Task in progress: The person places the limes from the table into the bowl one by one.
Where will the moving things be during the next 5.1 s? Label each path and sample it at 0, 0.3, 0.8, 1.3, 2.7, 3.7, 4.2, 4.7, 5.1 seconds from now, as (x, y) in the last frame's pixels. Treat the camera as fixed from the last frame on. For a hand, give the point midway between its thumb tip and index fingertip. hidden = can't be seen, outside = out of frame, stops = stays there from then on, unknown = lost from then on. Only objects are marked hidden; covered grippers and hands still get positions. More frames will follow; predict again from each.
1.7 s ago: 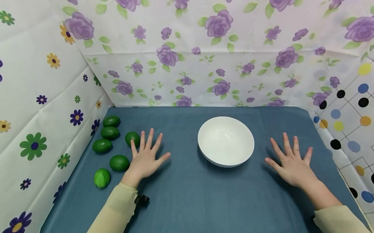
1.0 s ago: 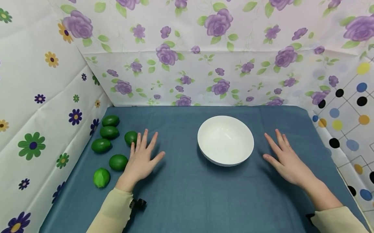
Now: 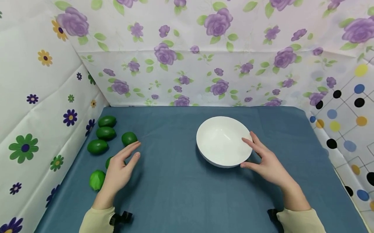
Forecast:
light green lime: (98, 180) (98, 180) (98, 180) (98, 180) (98, 180) (98, 179) (96, 178) (96, 173) (99, 170)
left hand: (139, 147) (128, 151) (114, 155) (99, 158) (101, 168) (102, 172) (99, 170) (98, 164) (101, 160)
right hand: (238, 151) (236, 159) (235, 164) (235, 165) (239, 161) stops

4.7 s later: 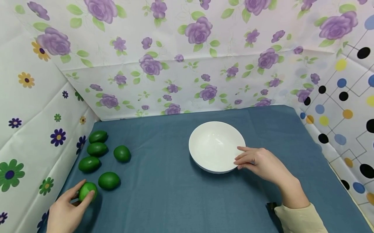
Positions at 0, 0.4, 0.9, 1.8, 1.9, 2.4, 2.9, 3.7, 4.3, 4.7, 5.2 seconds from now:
light green lime: (88, 192) (91, 189) (100, 180) (139, 165) (148, 163) (175, 158) (189, 155) (200, 155) (205, 156) stops
left hand: (90, 182) (94, 178) (103, 171) (142, 159) (151, 157) (178, 156) (191, 153) (203, 153) (208, 153) stops

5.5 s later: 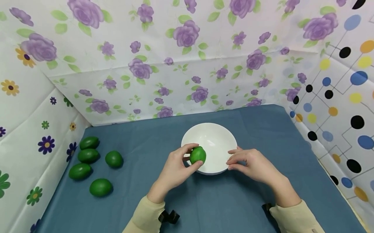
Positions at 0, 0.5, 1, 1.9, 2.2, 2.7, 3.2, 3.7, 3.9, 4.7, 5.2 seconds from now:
light green lime: (198, 156) (197, 156) (201, 152) (214, 149) (215, 148) (218, 153) (216, 155) stops
left hand: (199, 153) (199, 154) (204, 149) (216, 145) (218, 145) (220, 150) stops

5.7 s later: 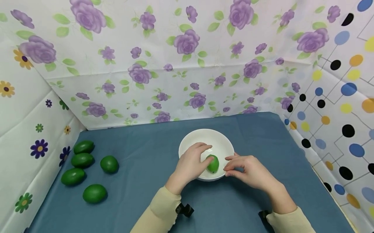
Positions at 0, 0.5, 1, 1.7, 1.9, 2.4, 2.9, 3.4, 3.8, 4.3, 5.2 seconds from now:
left hand: (210, 151) (184, 165) (154, 174) (116, 179) (108, 179) (101, 181) (102, 180) (103, 180) (102, 182) (102, 183) (102, 186)

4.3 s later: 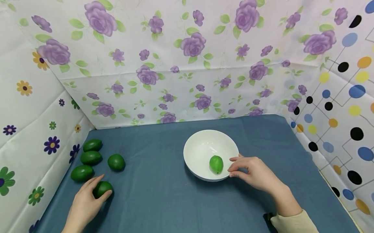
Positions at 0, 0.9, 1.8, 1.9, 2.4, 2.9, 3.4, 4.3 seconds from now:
dark green lime: (102, 190) (103, 190) (102, 191) (102, 190) (101, 189) (103, 186) (108, 182) (130, 169)
left hand: (109, 180) (109, 183) (108, 182) (108, 182) (107, 181) (109, 177) (114, 174) (135, 163)

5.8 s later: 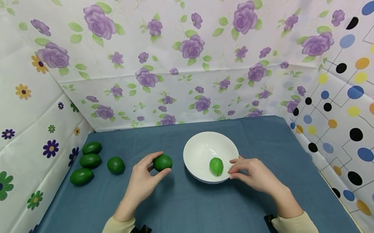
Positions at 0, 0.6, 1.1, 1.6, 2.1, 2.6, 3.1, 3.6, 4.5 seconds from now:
dark green lime: (162, 163) (177, 162) (184, 160) (191, 159) (195, 159) (200, 157) (206, 155) (209, 153) (217, 151)
left hand: (166, 159) (180, 159) (187, 157) (193, 157) (198, 157) (203, 155) (209, 151) (211, 150) (218, 146)

